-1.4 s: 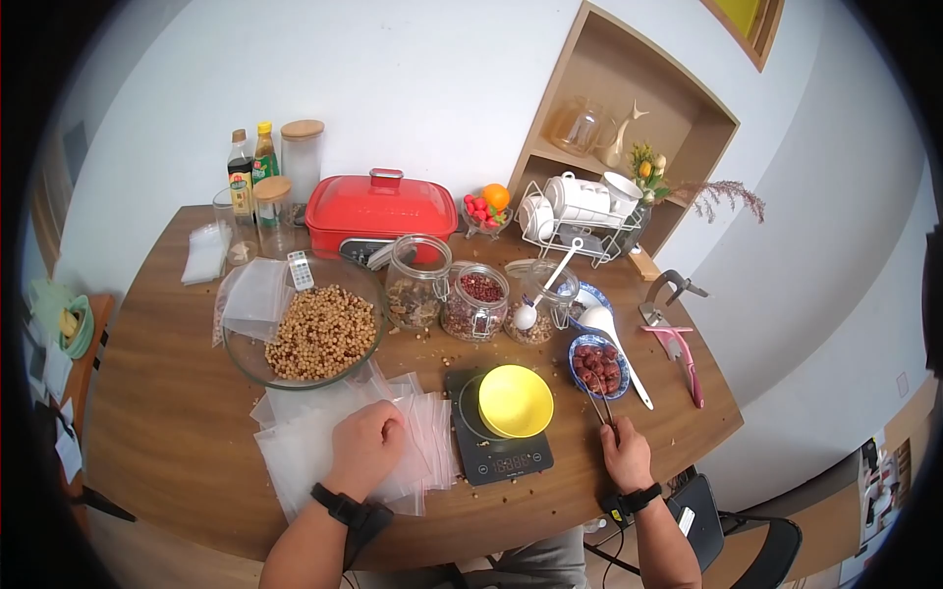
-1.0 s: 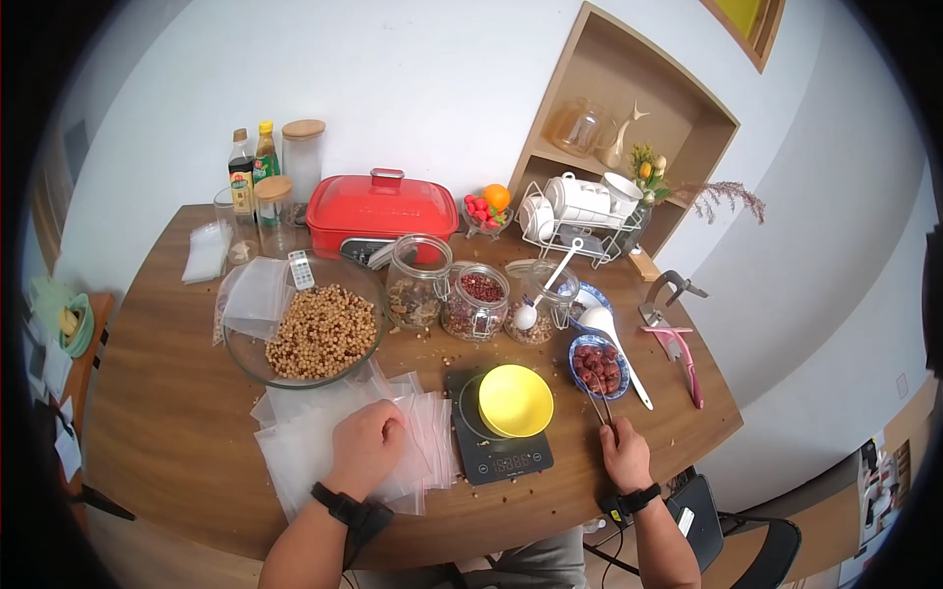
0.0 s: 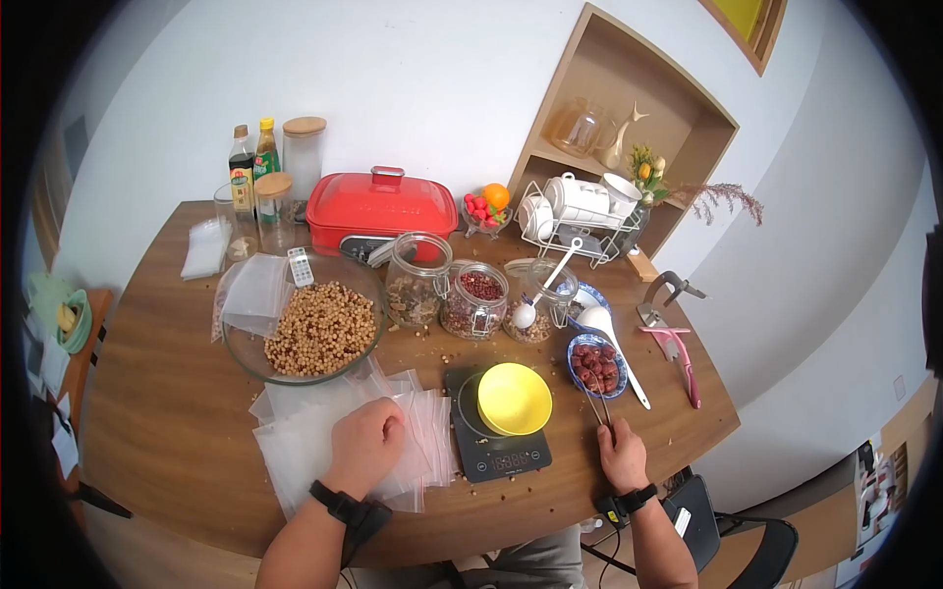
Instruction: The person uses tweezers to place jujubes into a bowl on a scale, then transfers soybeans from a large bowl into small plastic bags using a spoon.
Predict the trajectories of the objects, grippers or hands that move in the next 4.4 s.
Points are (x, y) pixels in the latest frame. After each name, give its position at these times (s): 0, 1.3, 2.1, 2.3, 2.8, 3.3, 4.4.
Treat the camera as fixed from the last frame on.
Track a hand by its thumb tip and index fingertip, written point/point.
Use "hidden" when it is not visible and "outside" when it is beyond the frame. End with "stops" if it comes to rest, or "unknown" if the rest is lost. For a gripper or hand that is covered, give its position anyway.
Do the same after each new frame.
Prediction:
metal tweezers: (600, 408) (601, 410) (614, 411) (613, 413) (615, 416) (616, 420) (630, 411)
right hand: (602, 427)/(609, 428) (602, 428)/(607, 426) (612, 427)/(622, 429) (611, 430)/(621, 432) (611, 435)/(623, 431) (612, 439)/(625, 432) (631, 429)/(640, 417)

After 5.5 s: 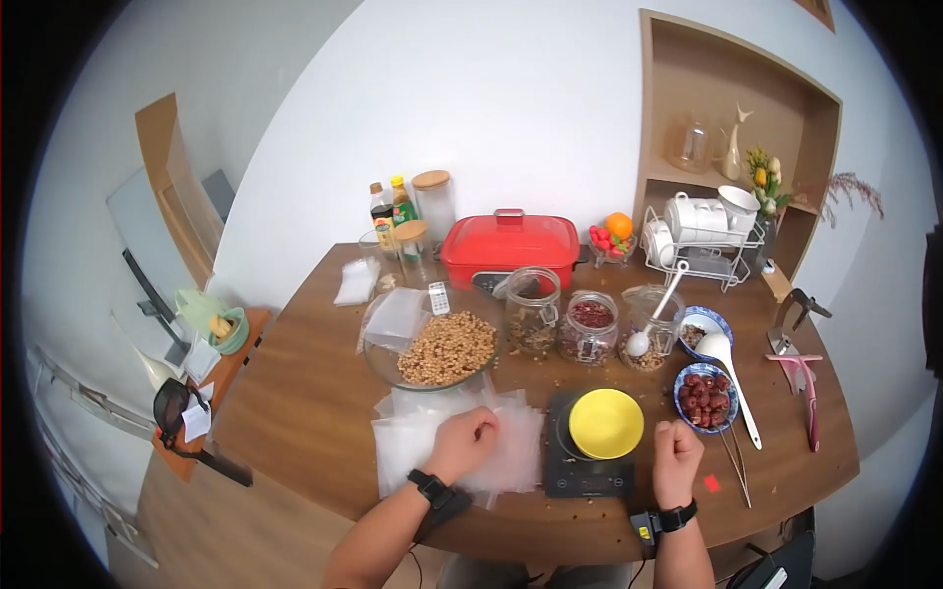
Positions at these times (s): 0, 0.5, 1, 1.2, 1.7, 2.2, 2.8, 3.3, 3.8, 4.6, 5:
clear plastic zip bag: (370, 318) (370, 318) (370, 318) (370, 318) (370, 318) (376, 312) (334, 308) (361, 405) (483, 526) (508, 557) (490, 481)
left hand: (489, 427)/(493, 428) (491, 433)/(491, 432) (422, 450)/(418, 451) (373, 403)/(366, 400) (392, 349)/(377, 311) (390, 349)/(381, 322) (318, 314)/(317, 319) (330, 408)/(333, 418) (471, 526)/(465, 516) outside/(486, 515) (442, 505)/(462, 492)
right hand: (661, 423)/(669, 449) (659, 429)/(662, 451) (655, 427)/(656, 447) (657, 426)/(659, 446) (656, 426)/(661, 448) (657, 425)/(662, 449) (656, 428)/(661, 450) (656, 428)/(662, 451) (516, 547)/(515, 524) outside/(534, 585) (589, 504)/(586, 493)

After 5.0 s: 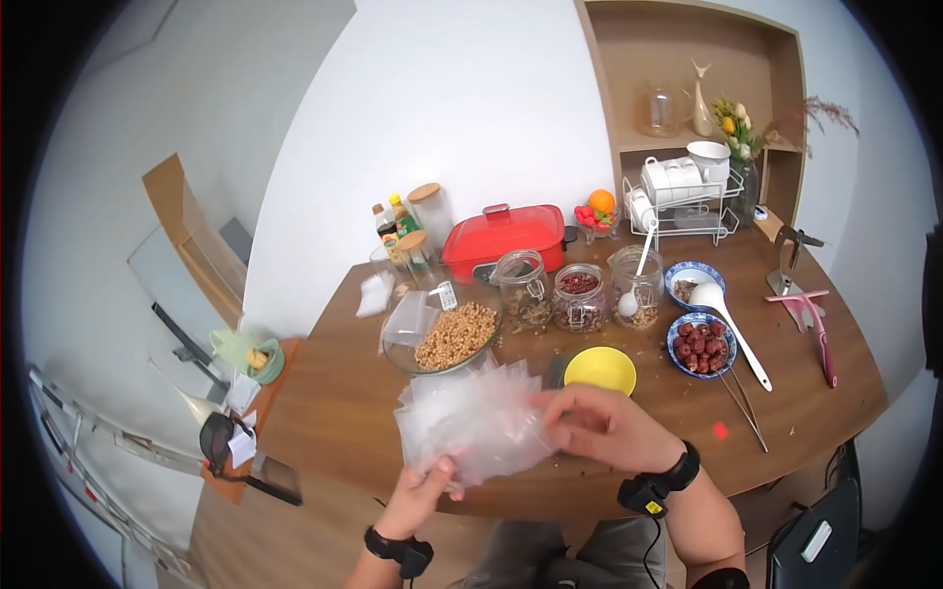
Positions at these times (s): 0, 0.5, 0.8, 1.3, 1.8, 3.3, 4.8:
clear plastic zip bag: (483, 431) (416, 320) (427, 311) (414, 306) (385, 319) (453, 414) (432, 411)
left hand: (441, 454)/(464, 448) (390, 329)/(397, 345) (403, 306)/(399, 325) (392, 290)/(384, 304) (359, 343)/(377, 340) (415, 427)/(424, 423) (496, 366)/(492, 375)
right hand: (560, 435)/(554, 424) (640, 359)/(637, 355) (639, 362)/(638, 356) (640, 362)/(639, 356) (637, 364)/(637, 358) (613, 390)/(607, 383) (634, 370)/(627, 368)

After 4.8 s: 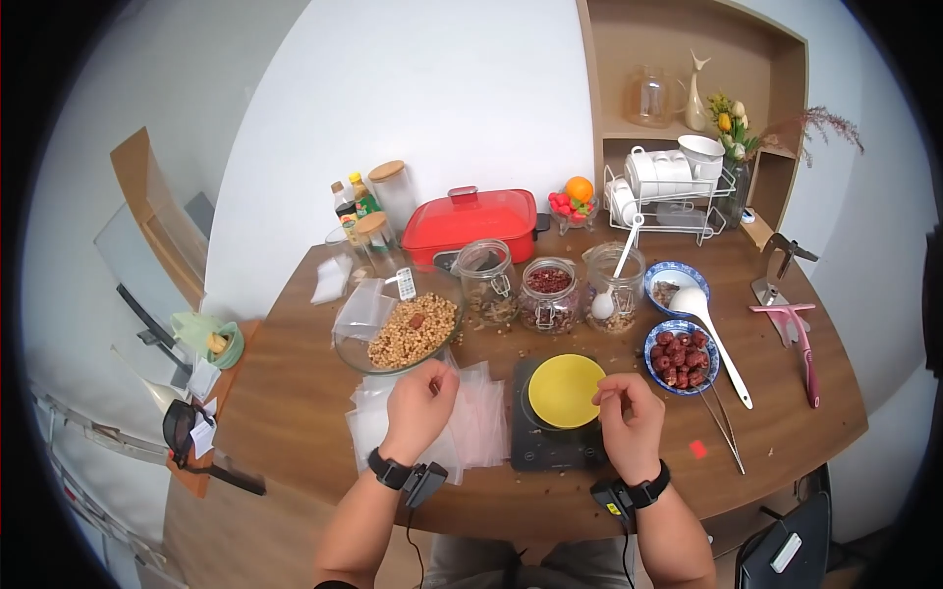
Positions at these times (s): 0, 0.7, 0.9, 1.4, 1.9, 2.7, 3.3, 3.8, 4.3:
right hand: (609, 389)/(602, 386) (606, 392)/(599, 389) (601, 397)/(595, 390) (599, 394)/(593, 393) (598, 397)/(591, 393) (593, 398)/(585, 396) (584, 405)/(577, 401) stops

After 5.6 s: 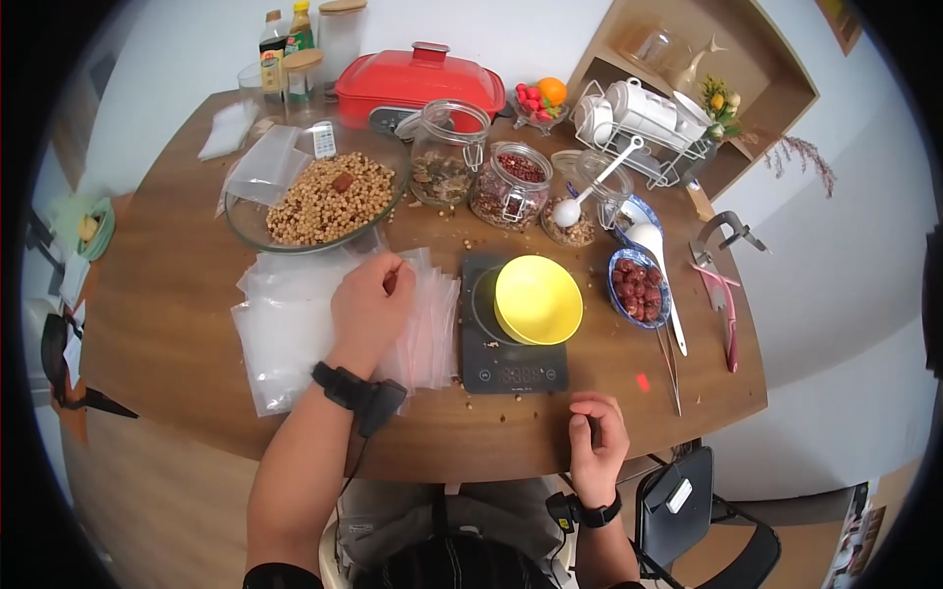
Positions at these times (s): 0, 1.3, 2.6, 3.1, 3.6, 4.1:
right hand: (577, 418)/(575, 410) (562, 415)/(566, 420) stops

